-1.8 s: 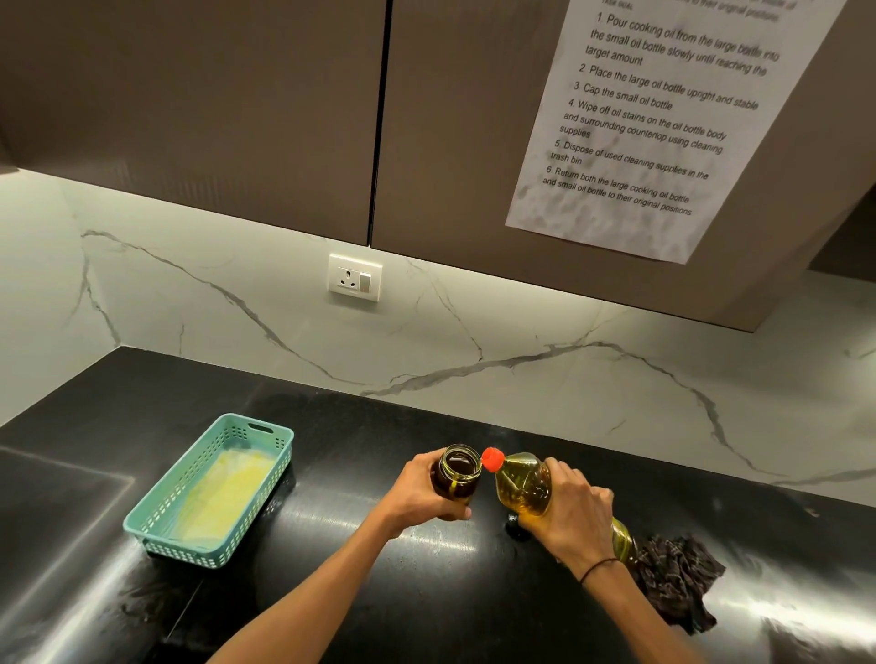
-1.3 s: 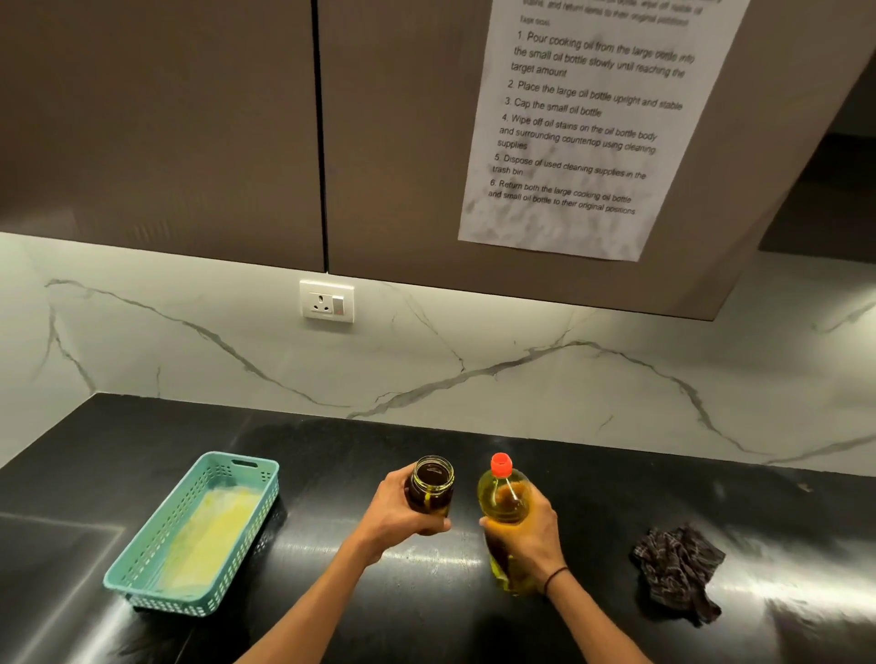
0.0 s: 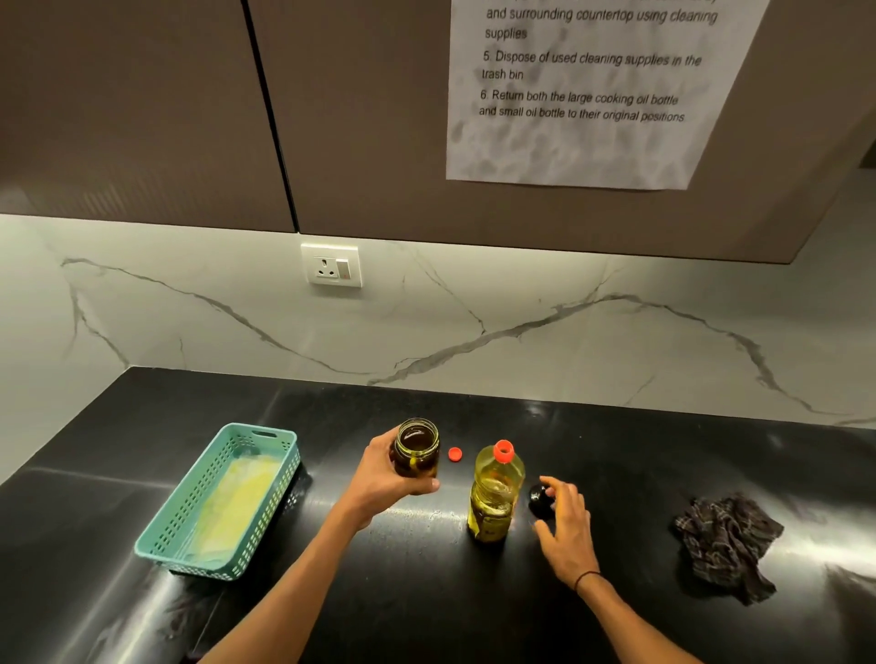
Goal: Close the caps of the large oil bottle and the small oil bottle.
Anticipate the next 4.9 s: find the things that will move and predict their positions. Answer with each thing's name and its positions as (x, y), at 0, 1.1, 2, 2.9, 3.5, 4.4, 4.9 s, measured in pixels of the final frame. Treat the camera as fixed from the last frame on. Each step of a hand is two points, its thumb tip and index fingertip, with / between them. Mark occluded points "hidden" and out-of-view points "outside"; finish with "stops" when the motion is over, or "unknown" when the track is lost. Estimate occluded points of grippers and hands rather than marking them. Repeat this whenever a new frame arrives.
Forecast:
small glass oil bottle: (415, 450) (415, 453) (443, 469) (446, 471) (440, 469) hidden hidden
black spray cap: (541, 500) (548, 436) (444, 452) (446, 447) (439, 443) (442, 442) (431, 440)
left hand: (443, 484)/(429, 438) (436, 487)/(433, 453) (465, 498)/(463, 469) (476, 494)/(472, 470) (469, 494)/(466, 462) (474, 457)/(464, 447) (428, 450)/(439, 459)
right hand: (537, 528)/(542, 488) (543, 457)/(534, 428) (425, 482)/(431, 440) (421, 479)/(436, 437) (445, 475)/(431, 378) (410, 450)/(445, 417) (399, 446)/(437, 421)

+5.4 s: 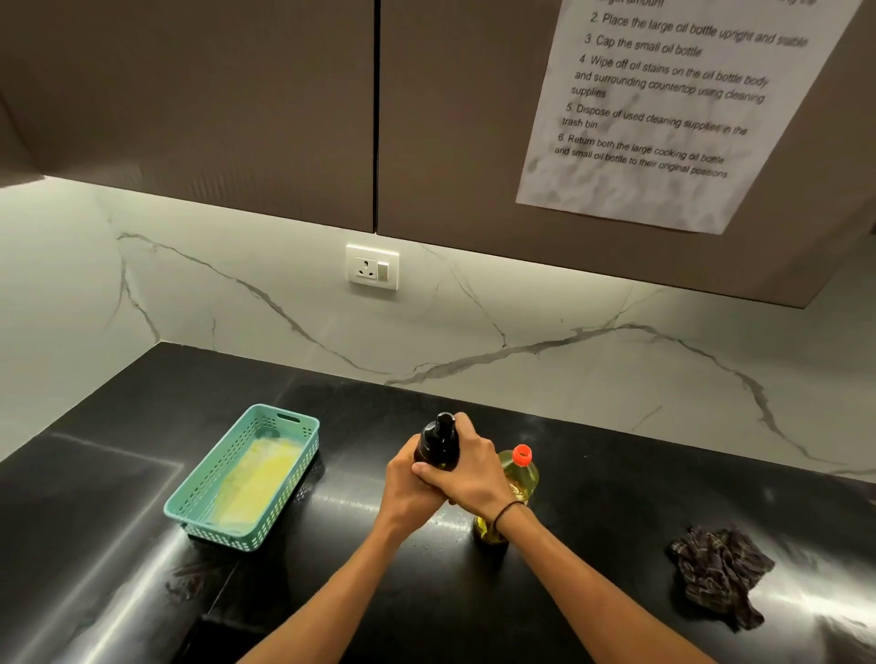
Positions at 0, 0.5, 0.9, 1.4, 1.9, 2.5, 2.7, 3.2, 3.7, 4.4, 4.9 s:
small glass oil bottle: (433, 463) (411, 507) (396, 499) (397, 508) stops
black spray cap: (439, 440) (416, 489) (402, 483) stops
red bottle cap: hidden (464, 455) (464, 455) (464, 455) (469, 436) (477, 409) (480, 399) (533, 447) (518, 449) hidden hidden
left hand: (462, 479)/(448, 446) (420, 527)/(416, 488) (398, 513)/(401, 484) (402, 521)/(395, 482) (393, 492)/(387, 449) (396, 461)/(404, 417) (440, 457)/(450, 417) (530, 489)/(517, 446) (528, 488)/(513, 450) (529, 486)/(510, 454) (539, 492)/(524, 452)
right hand: (412, 465)/(441, 429) (396, 511)/(417, 483) (383, 501)/(406, 480) (397, 520)/(413, 468) (447, 460)/(453, 437) (455, 434)/(457, 411) (475, 399)/(487, 390) (527, 453)/(523, 434) (514, 452)/(520, 439) (510, 435)/(536, 458) (511, 451)/(546, 461)

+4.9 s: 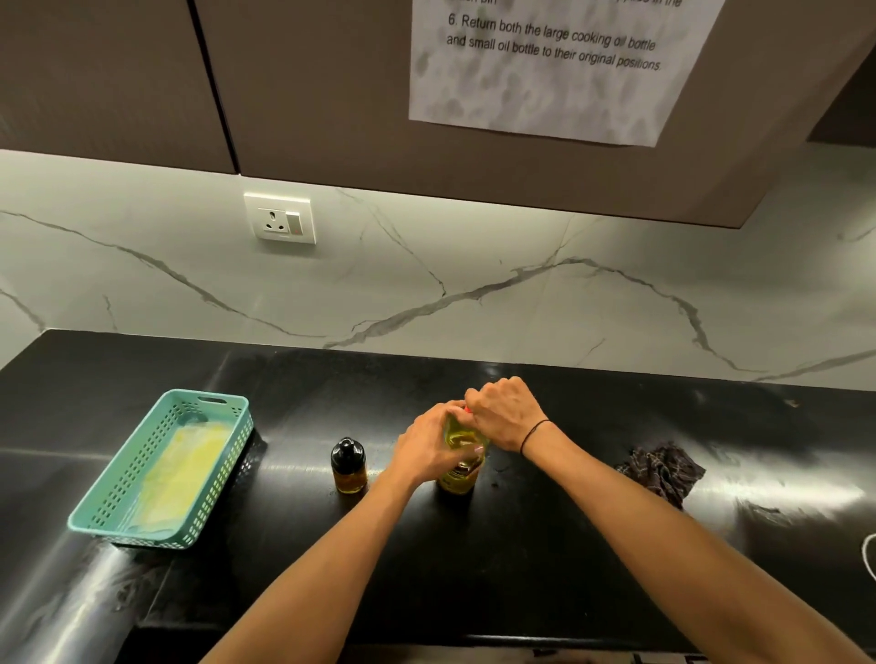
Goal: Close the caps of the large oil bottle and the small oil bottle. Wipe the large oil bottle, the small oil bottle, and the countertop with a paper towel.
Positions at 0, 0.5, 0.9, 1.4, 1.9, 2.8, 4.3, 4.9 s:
pale yellow paper towel: (181, 474) (181, 474) (181, 474) (181, 474) (181, 474) (182, 469) (201, 445) (409, 498)
left hand: (483, 446)/(466, 407) (488, 455)/(463, 397) (299, 389)/(284, 377) (106, 474)/(103, 463) (168, 489)/(167, 476) (162, 485)/(162, 476) (182, 431)/(184, 449) (412, 451)/(418, 465)
right hand: (451, 410)/(488, 414) (452, 380)/(485, 381) (344, 376)/(360, 365) (194, 436)/(196, 429) (200, 424)/(199, 417) (186, 413)/(190, 421) (231, 379)/(234, 384) (440, 473)/(431, 484)

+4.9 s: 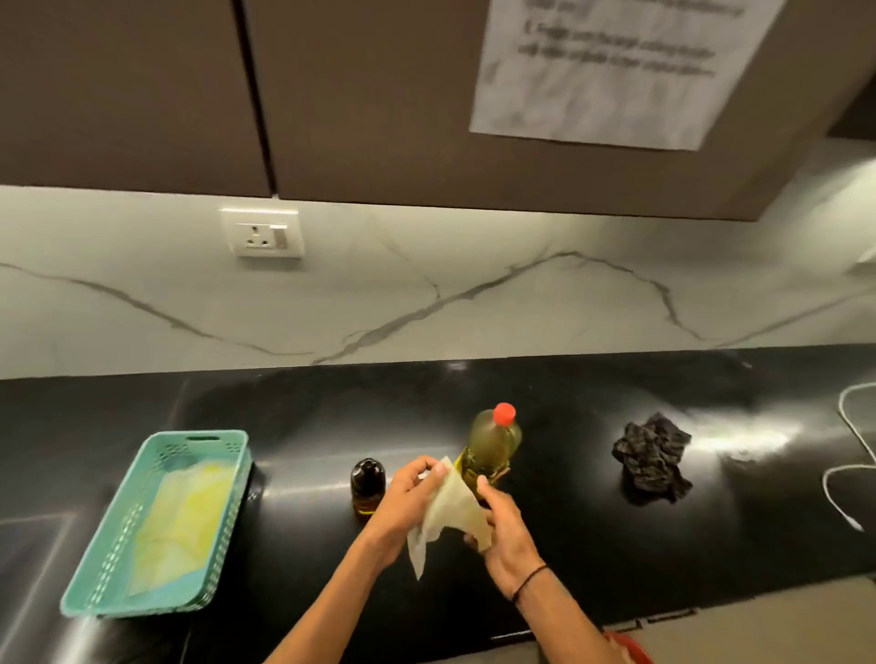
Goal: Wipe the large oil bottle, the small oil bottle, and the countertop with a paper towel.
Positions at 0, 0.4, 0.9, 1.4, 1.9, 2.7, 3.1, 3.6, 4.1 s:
pale yellow paper towel: (448, 512) (507, 481) (539, 418) (505, 415) (526, 428) (539, 432) (522, 421) (527, 439) (527, 428)
left hand: (444, 465)/(451, 478) (516, 439)/(524, 445) (490, 447)/(476, 411) (514, 449)/(487, 419) (517, 457)/(490, 418) (515, 461)/(499, 417) (502, 459)/(494, 416) (516, 461)/(501, 411) (518, 461)/(498, 417)
right hand: (475, 482)/(465, 494) (519, 465)/(508, 468) (556, 412)/(549, 412) (515, 451)/(510, 414) (536, 456)/(537, 422) (495, 478)/(528, 422) (486, 456)/(511, 406) (532, 442)/(527, 413) (528, 420)/(528, 415)

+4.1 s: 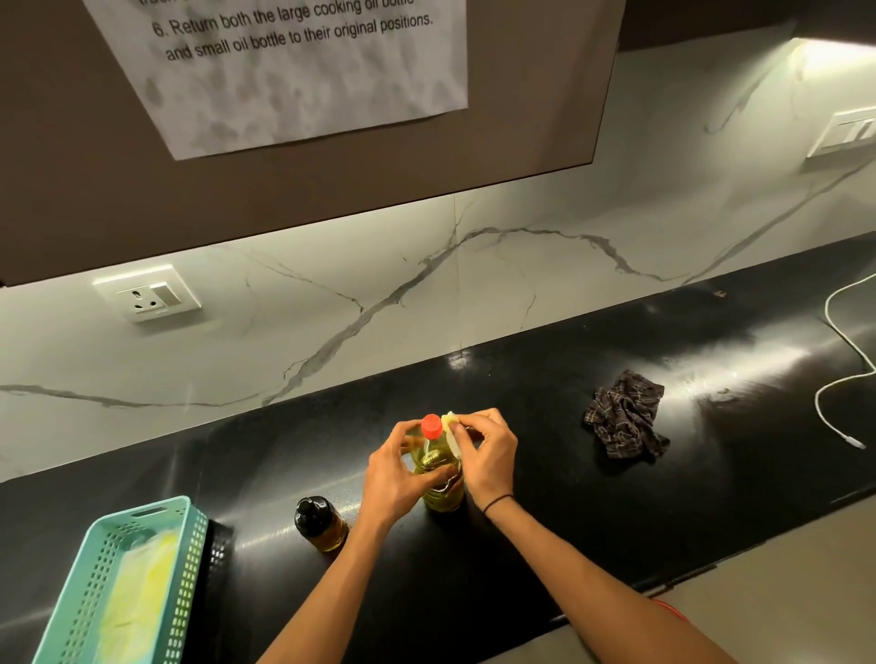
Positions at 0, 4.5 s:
pale yellow paper towel: (452, 433) (469, 453)
left hand: (454, 468)/(426, 426) (465, 489)/(448, 451)
right hand: (455, 423)/(456, 418) (471, 443)/(466, 450)

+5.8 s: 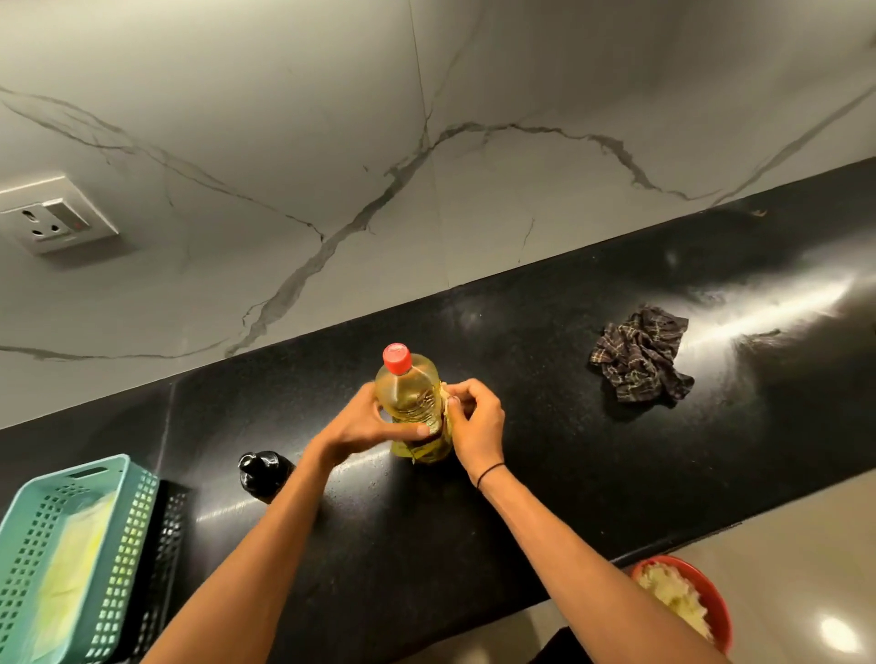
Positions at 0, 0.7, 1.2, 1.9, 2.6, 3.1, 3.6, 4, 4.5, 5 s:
large plastic oil bottle: (413, 405) (412, 406) (408, 402) (361, 392) (318, 429) (274, 434) (209, 401) (202, 382) (199, 375) (200, 385)
red bottle cap: (397, 357) (397, 361) (395, 351) (318, 326) (256, 335) (162, 307) (13, 318) (7, 293) outside (2, 318)
pale yellow paper towel: (446, 407) (449, 420) (432, 439) (406, 423) hidden hidden hidden hidden hidden hidden
left hand: (433, 429)/(430, 376) (429, 433)/(411, 386) (439, 411)/(414, 386) (391, 369)/(363, 375) (352, 417)/(341, 377) (296, 401)/(305, 367) (213, 362)/(223, 341) (206, 345)/(222, 331) (198, 325)/(209, 319) (201, 347)/(185, 322)
right hand: (452, 399)/(447, 397) (450, 423)/(454, 415) (426, 451)/(425, 448) (407, 421)/(408, 420) (365, 413)/(362, 414) (330, 448)/(332, 449) (360, 448)/(352, 435) (342, 418)/(332, 413) (332, 432)/(322, 422) (336, 408)/(335, 404)

